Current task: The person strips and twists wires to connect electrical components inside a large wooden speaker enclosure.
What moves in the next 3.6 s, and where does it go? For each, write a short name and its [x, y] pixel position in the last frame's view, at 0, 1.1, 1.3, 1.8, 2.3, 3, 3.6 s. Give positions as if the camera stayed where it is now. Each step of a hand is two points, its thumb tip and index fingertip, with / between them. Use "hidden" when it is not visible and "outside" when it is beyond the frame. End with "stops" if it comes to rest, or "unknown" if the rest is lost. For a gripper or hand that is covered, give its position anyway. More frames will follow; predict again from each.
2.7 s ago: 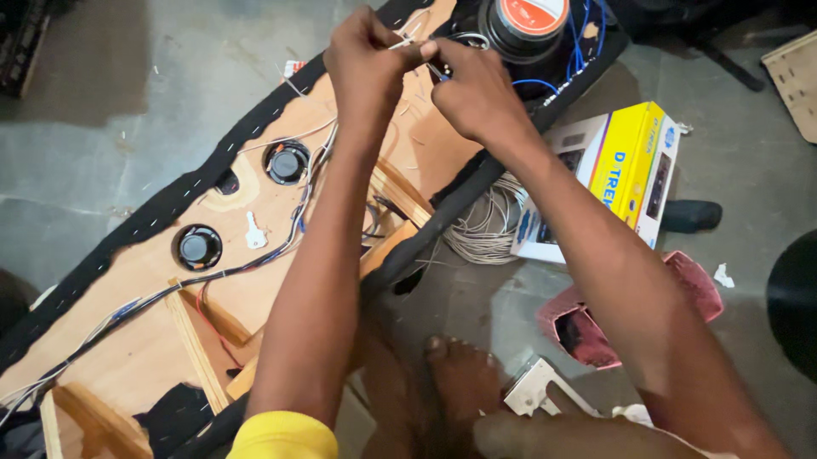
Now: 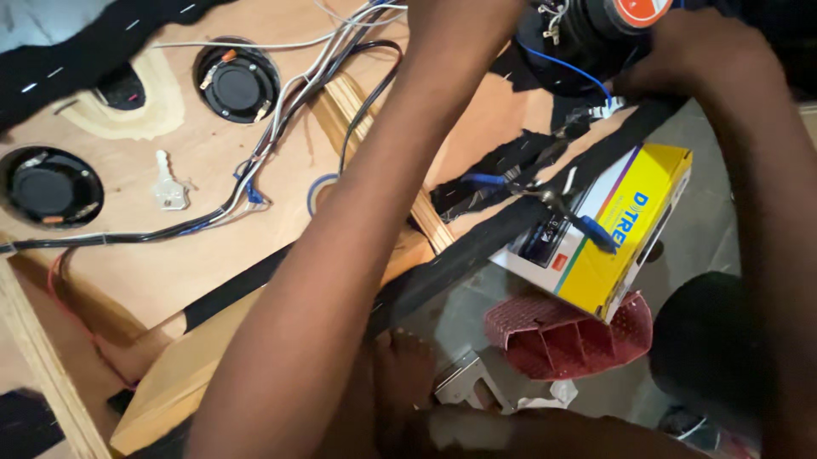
blue-handled wire stripper: [543, 198] [543, 198] [543, 198] [543, 198] outside outside [630, 5]
white wire: [383, 10] outside outside outside outside outside outside
blue wire: [568, 66] [561, 43] [581, 29] [569, 55] [569, 55] [576, 54] [580, 57]
left hand: outside/[546, 0] [619, 21]/[612, 27] outside outside outside outside outside
right hand: [625, 94]/[653, 52] [589, 40]/[573, 47] [573, 52]/[566, 65] [605, 172]/[621, 131] outside [637, 9]/outside [651, 45]/outside

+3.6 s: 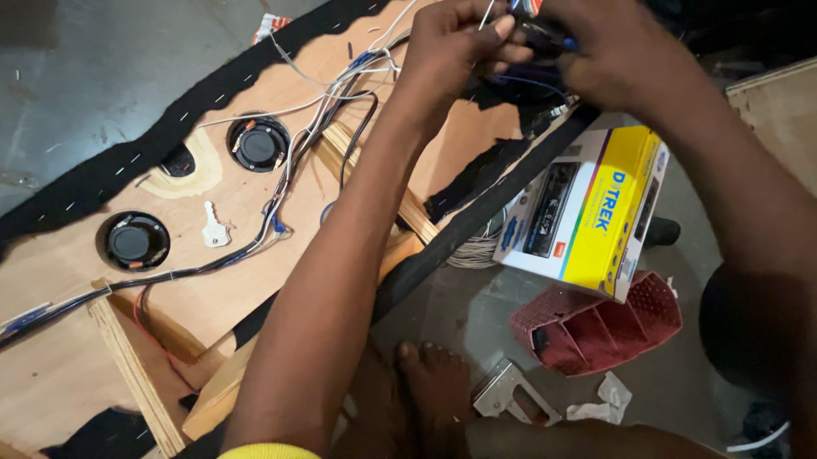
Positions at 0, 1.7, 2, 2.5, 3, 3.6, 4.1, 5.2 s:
blue-handled wire stripper: [543, 36] [551, 13] [551, 15] [551, 18] [551, 22] [493, 25] [529, 11] hidden
white wire: [486, 15] [451, 34] [445, 29] [430, 27] [436, 31] [450, 34] [454, 34] [485, 42]
blue wire: [526, 82] [501, 62] [455, 15] [478, 30] [472, 44] [487, 69] [499, 81] [484, 66]
left hand: [503, 22]/[511, 25] [465, 51]/[457, 22] [458, 46]/[448, 28] [446, 27]/[456, 15] [458, 28]/[468, 30] [466, 58]/[472, 55] [480, 57]/[480, 62] [479, 46]/[480, 29]
right hand: [570, 60]/[538, 9] [533, 23]/outside [467, 28]/[475, 11] [495, 41]/[505, 30] [478, 49]/[493, 43] [514, 71]/[481, 41] [527, 61]/[508, 46] [505, 64]/[516, 57]

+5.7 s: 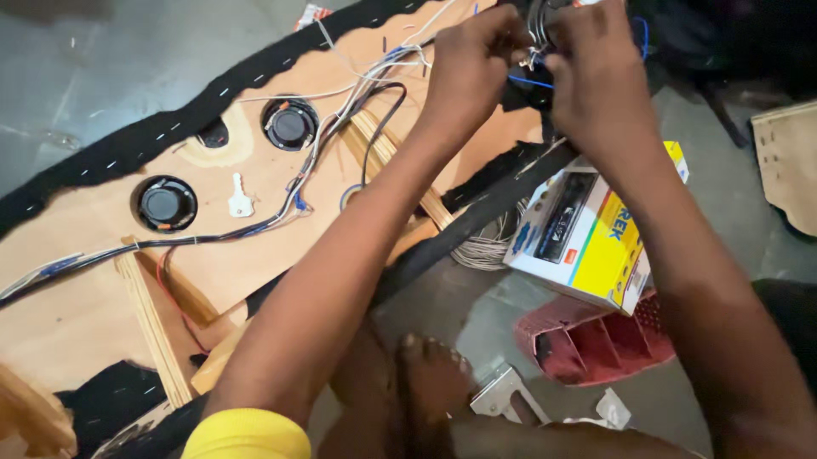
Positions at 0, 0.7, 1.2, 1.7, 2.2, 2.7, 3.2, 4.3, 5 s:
left hand: [514, 50]/[522, 35] [518, 49]/[524, 33] [517, 47]/[520, 35] [522, 52]/[521, 43] [521, 55]/[516, 43] [522, 56]/[520, 44] [519, 53]/[515, 44] [535, 51]/[525, 39] [534, 54]/[531, 43]
right hand: [550, 63]/[563, 34] [543, 73]/[551, 51] [560, 42]/[546, 59] [535, 64]/[544, 54] [548, 68]/[553, 53] [565, 48]/[542, 73] [543, 55]/[548, 58] [551, 64]/[559, 62] [560, 52]/[555, 72]

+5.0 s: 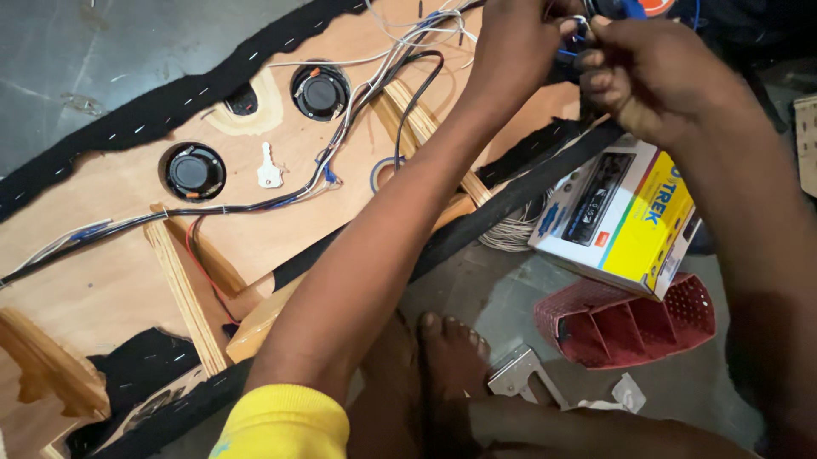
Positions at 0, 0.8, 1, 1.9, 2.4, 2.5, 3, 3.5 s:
white wire: [580, 22] [584, 15] [599, 12] [601, 11] [609, 11] [602, 15] [610, 9] outside
blue wire: [568, 54] [573, 52] [582, 50] [581, 49] [589, 49] [577, 50] [584, 47] [583, 46]
right hand: [603, 17]/[594, 40] [622, 11]/[608, 34] [602, 33]/[620, 34] [605, 27]/[611, 26] [609, 36]/[622, 23] [615, 4]/[605, 29] [607, 19]/[609, 27] [592, 33]/[592, 16]

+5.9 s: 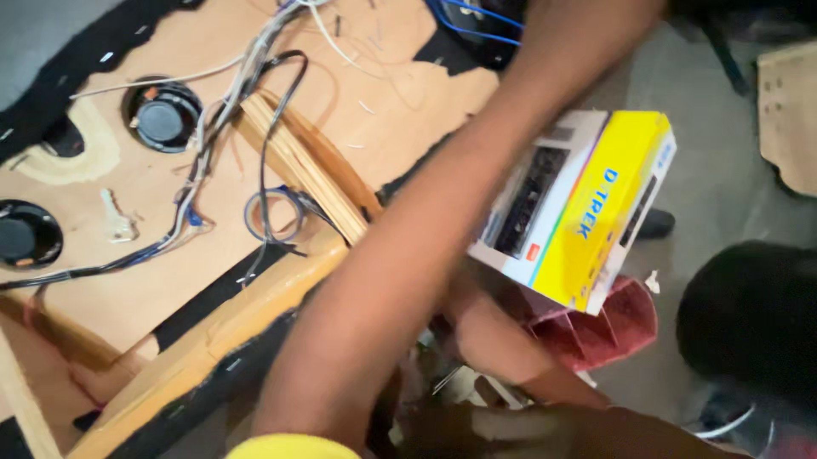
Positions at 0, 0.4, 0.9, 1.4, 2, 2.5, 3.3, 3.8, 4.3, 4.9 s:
blue-handled wire stripper: hidden hidden hidden hidden [461, 321] [689, 270] [664, 80] outside outside [773, 87]
blue wire: hidden [601, 39] [603, 63] [619, 70] [629, 48] [654, 101] [609, 42] [618, 31] [627, 19] [652, 11]
left hand: [640, 3]/outside [581, 50]/[579, 50] [580, 100]/[601, 56] [583, 106]/[611, 84] [665, 6]/[665, 7] [628, 128]/[621, 108] [480, 29]/outside outside outside [665, 20]/outside
right hand: [434, 331]/[419, 298] [426, 326]/[408, 300] [423, 360]/[400, 322] [421, 353]/[395, 306] [436, 317]/[436, 277] [598, 245]/[607, 226] [600, 9]/[602, 11] [629, 27]/[647, 3] [694, 28]/[707, 14] [669, 85]/[686, 55]

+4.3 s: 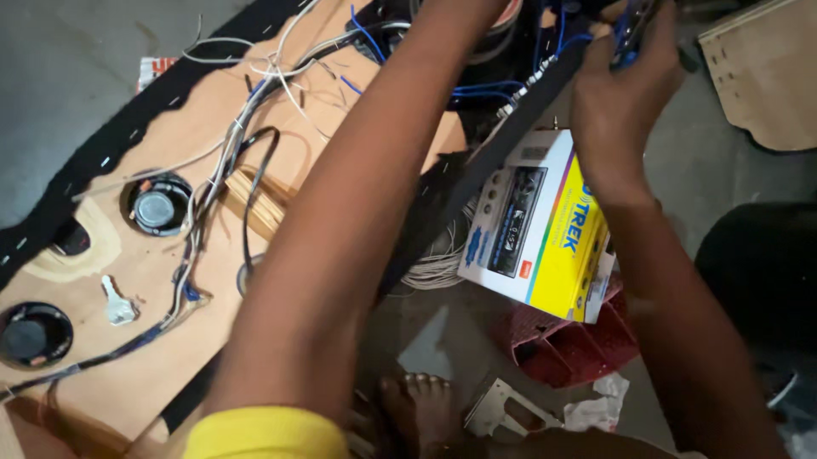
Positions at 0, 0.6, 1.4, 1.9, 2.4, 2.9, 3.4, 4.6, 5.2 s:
blue-handled wire stripper: [631, 32] [629, 103] [677, 153] [664, 177] [571, 205] [460, 316] stops
white wire: [300, 108] [300, 108] [300, 108] [300, 108] [300, 108] [300, 108] [330, 75] [432, 139] [448, 132]
blue wire: [559, 28] [572, 25] [612, 70] [579, 75] [552, 63] [522, 51] [499, 89] hidden [475, 79]
left hand: [481, 17]/[484, 7] [575, 45]/[590, 22] [610, 104]/[622, 90] [630, 122]/[582, 94] [593, 51]/[582, 22] [550, 129]/[578, 24] [347, 117]/[354, 124] [432, 101]/[420, 78] [443, 108]/[420, 73]
right hand: [609, 40]/[616, 27] [601, 95]/[606, 68] [629, 152]/[644, 116] [623, 164]/[631, 128] [522, 202]/[532, 172] [570, 130]/[576, 119] [513, 130]/[511, 124] [456, 137]/[455, 129] [481, 138]/[471, 111]

